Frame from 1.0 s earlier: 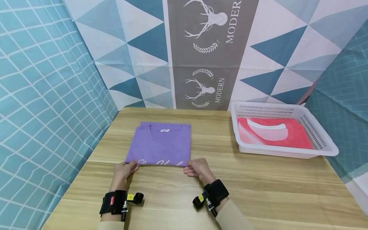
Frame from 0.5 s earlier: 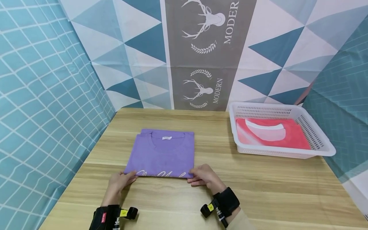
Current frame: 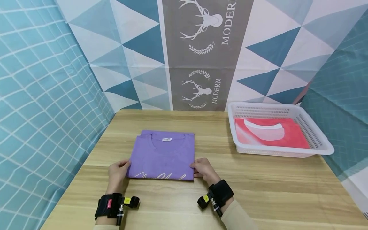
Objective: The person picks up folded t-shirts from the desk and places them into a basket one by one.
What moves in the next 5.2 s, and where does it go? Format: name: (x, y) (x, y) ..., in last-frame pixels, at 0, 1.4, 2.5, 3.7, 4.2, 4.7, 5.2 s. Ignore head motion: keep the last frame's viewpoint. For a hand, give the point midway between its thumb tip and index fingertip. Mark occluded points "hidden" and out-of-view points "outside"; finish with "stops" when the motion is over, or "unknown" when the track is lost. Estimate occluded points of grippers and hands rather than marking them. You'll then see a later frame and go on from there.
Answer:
folded purple t-shirt: (163, 156) (182, 170) (188, 174) (207, 184) (208, 184) (208, 183) (210, 180)
left hand: (124, 163) (145, 164) (157, 160) (173, 162) stops
right hand: (188, 168) (209, 173) (213, 164) (230, 172) (231, 168) (235, 168) (241, 168)

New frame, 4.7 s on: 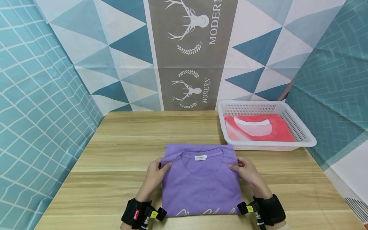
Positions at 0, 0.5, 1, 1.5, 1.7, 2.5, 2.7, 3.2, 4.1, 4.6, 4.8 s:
folded purple t-shirt: (201, 181) (202, 178) (207, 173) (217, 168) (223, 167) (250, 160) (257, 156) (271, 146) (284, 124) (287, 112) (285, 109)
left hand: (167, 164) (167, 164) (168, 163) (177, 160) (182, 158) (207, 151) (212, 147) (227, 136) (239, 114) (243, 104) (244, 99)
right hand: (227, 165) (232, 165) (239, 162) (253, 159) (261, 159) (292, 155) (299, 151) (319, 140) unknown

